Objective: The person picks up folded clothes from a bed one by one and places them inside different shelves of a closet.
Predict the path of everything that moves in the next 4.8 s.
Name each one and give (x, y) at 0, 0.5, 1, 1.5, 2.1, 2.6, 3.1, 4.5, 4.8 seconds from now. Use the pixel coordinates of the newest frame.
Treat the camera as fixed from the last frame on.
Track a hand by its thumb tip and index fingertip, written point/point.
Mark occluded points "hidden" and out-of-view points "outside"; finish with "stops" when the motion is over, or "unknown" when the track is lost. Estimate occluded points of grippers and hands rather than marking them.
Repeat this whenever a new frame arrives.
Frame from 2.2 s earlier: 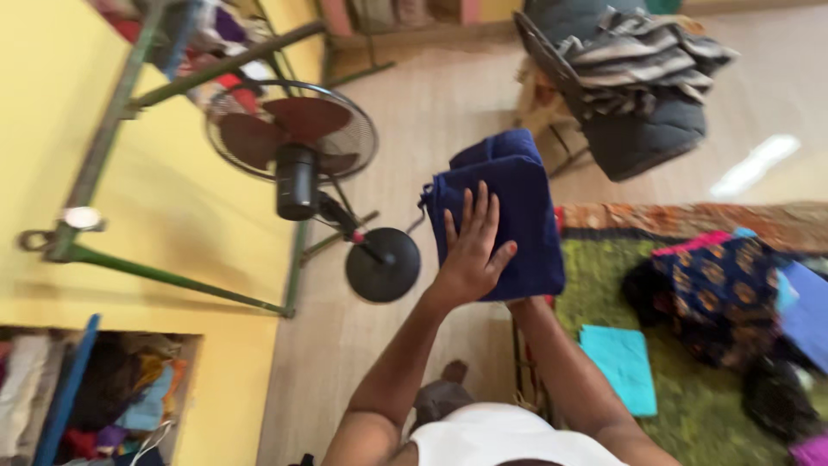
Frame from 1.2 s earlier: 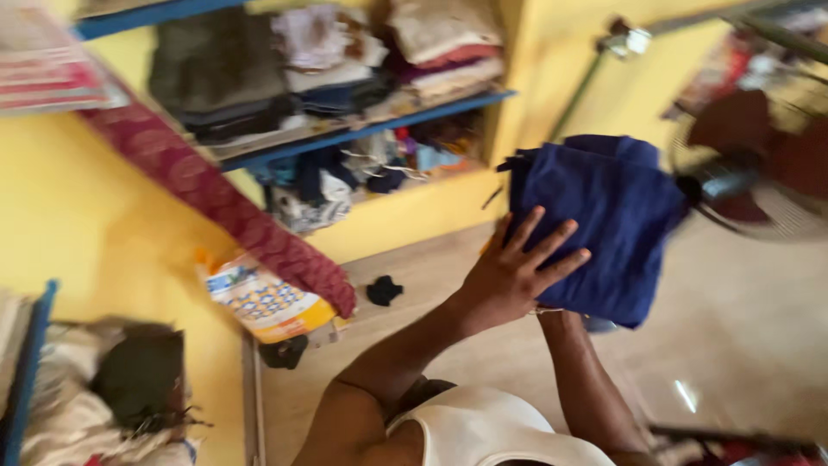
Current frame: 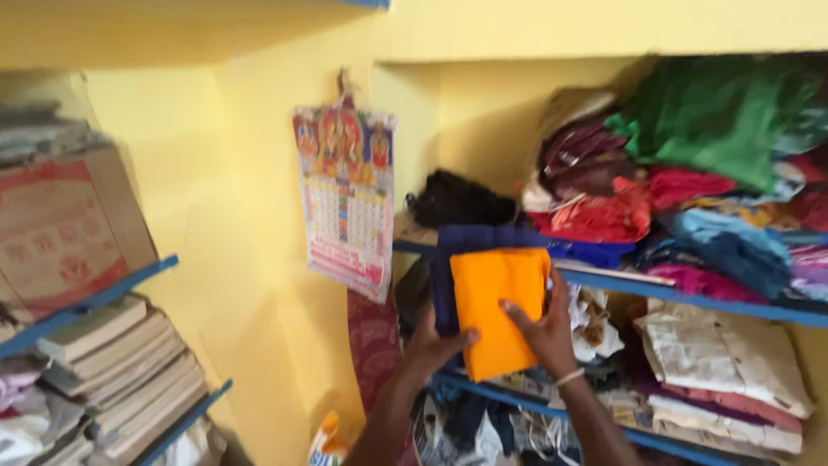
folded navy and orange clothes: (497, 304) (460, 284) (454, 346) (445, 346) (436, 333) (466, 265) (502, 196) (452, 205) (453, 206)
black garment: (461, 201) (461, 201) (460, 204) (473, 209) (484, 174) (522, 156) (572, 180) (506, 173) (516, 205)
left hand: (475, 331)/(455, 287) (440, 301)/(440, 283) (418, 359)/(432, 334) (415, 357)/(434, 330) (401, 351)/(420, 327) (437, 285)/(441, 260) (480, 200)/(485, 198) (463, 227)/(462, 228) (459, 225)/(457, 220)
right hand: (506, 301)/(543, 263) (498, 250)/(495, 236) (447, 232)/(466, 188) (470, 224)/(471, 199) (494, 194)/(508, 167) (549, 177)/(553, 139) (615, 197)/(620, 159) (511, 162)/(497, 139) (510, 220)/(510, 214)

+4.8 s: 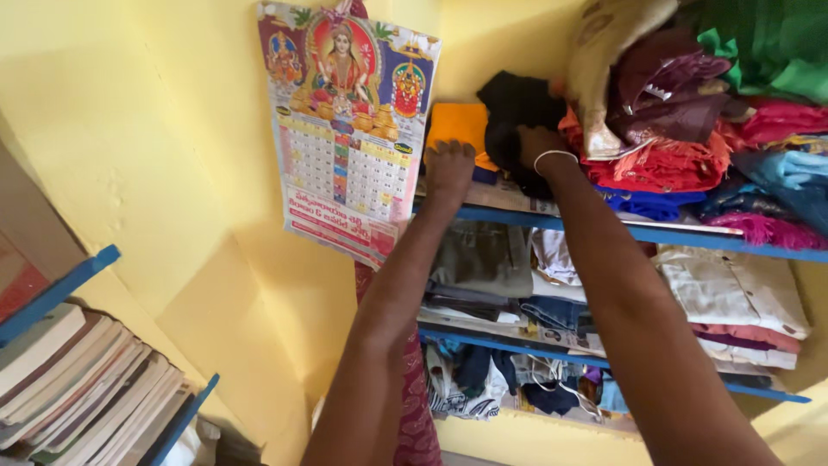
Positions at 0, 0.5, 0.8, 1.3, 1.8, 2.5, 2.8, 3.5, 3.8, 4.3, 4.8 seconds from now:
folded navy and orange clothes: (459, 133) (467, 140) (485, 162) hidden hidden hidden hidden hidden hidden hidden hidden
black garment: (524, 123) (540, 149) (540, 149) (540, 149) hidden hidden hidden hidden hidden hidden hidden
left hand: (465, 157)/(461, 150) (473, 170)/(473, 156) (564, 289)/(567, 246) outside unknown
right hand: (521, 145)/(520, 137) (524, 212)/(510, 198) (607, 335)/(625, 301) outside unknown

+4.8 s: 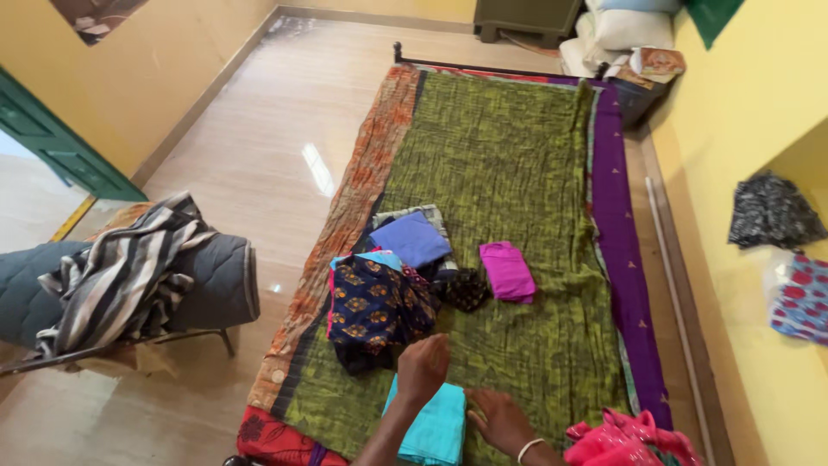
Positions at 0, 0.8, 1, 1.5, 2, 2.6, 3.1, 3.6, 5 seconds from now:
folded magenta cloth: (507, 272) (507, 272) (507, 272) (490, 257) (488, 256) (451, 317) (455, 344) (439, 350) outside
left hand: (446, 347)/(445, 336) (467, 298)/(461, 274) (463, 281)/(456, 261) (454, 277)/(450, 265) (447, 277)/(442, 269) (442, 306)/(445, 303) (447, 359)/(449, 343) (441, 384)/(423, 356) outside
right hand: (472, 415)/(470, 393) (496, 256)/(513, 237) (497, 239)/(525, 218) (482, 244)/(514, 234) (483, 243)/(492, 238) (468, 307)/(472, 293) (472, 346)/(471, 320) (459, 370)/(471, 323) outside

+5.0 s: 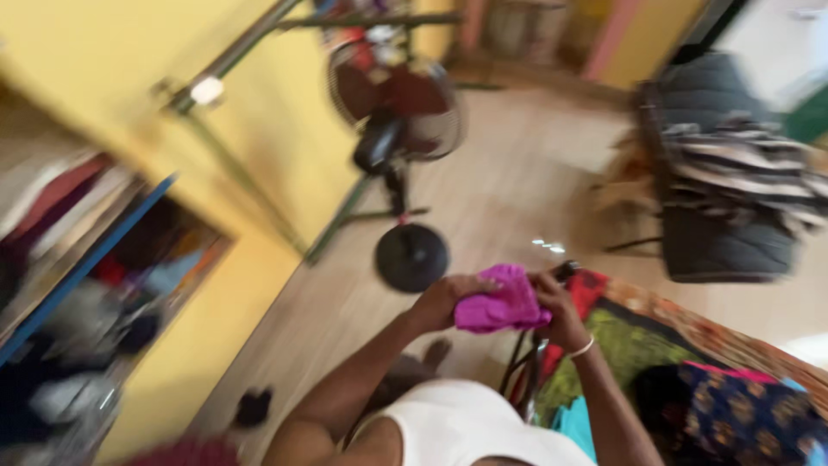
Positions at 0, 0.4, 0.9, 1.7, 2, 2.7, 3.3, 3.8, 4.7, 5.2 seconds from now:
folded magenta cloth: (501, 300) (376, 326) (230, 354) (278, 285) (291, 287) (254, 323) (145, 391) outside outside outside
left hand: (483, 313)/(496, 289) (362, 348)/(356, 334) (201, 358)/(203, 340) (267, 298)/(254, 283) (227, 314)/(255, 289) (214, 335)/(237, 299) (98, 430)/(126, 376) outside outside outside
right hand: (513, 321)/(512, 295) (393, 330)/(397, 265) (228, 370)/(227, 323) (286, 287)/(279, 251) (296, 270)/(287, 226) (261, 301)/(244, 280) (145, 401)/(112, 342) outside outside outside

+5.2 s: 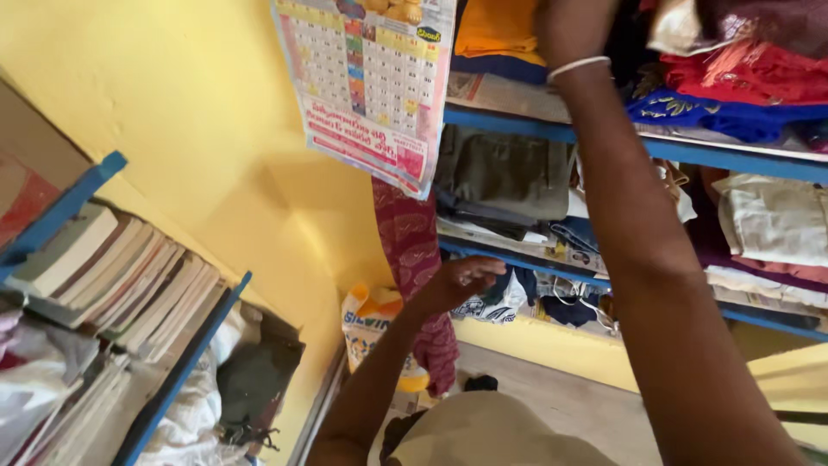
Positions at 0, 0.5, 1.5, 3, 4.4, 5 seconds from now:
folded magenta cloth: (500, 52) (443, 19) hidden hidden hidden hidden
left hand: (490, 282)/(498, 268) (470, 254)/(479, 238) outside outside outside outside
right hand: (529, 9)/(530, 6) (463, 74)/(457, 17) outside outside outside outside

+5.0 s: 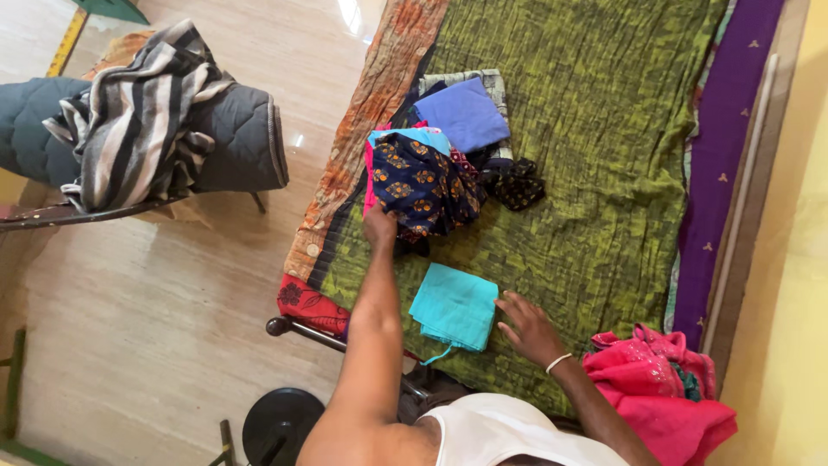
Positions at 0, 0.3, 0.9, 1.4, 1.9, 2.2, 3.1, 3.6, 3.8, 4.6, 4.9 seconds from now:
navy cloth with orange print: (422, 186) (434, 191) (422, 196) (425, 206) (498, 223) (518, 240) (518, 239) (555, 225) (561, 231) (576, 245) (576, 250)
light blue floral garment: (417, 137) (417, 137) (417, 137) (417, 137) (417, 137) (407, 171) (415, 176) (490, 204) (496, 208) (503, 227) (504, 231)
folded hot pink garment: (370, 175) (370, 175) (370, 175) (370, 175) (370, 175) (370, 175) (370, 175) (370, 175) (370, 175) (390, 171) (395, 174)
left hand: (396, 212)/(384, 206) (409, 208)/(403, 204) (400, 191)/(374, 183) (406, 188)/(394, 180) (489, 214)/(484, 207) (405, 168)/(367, 155) (426, 180)/(420, 169) (503, 254)/(511, 241) (498, 246)/(502, 237) (387, 172)/(367, 178) (392, 176)/(384, 178)
right hand: (499, 327)/(496, 299) (494, 312)/(492, 286) (463, 262)/(460, 237) (444, 184)/(453, 178) (503, 203)/(487, 192) (519, 206)/(505, 196) (520, 205)/(507, 194) (518, 207)/(505, 196) (516, 207)/(504, 195) (524, 213)/(515, 201) (524, 215)/(516, 201)

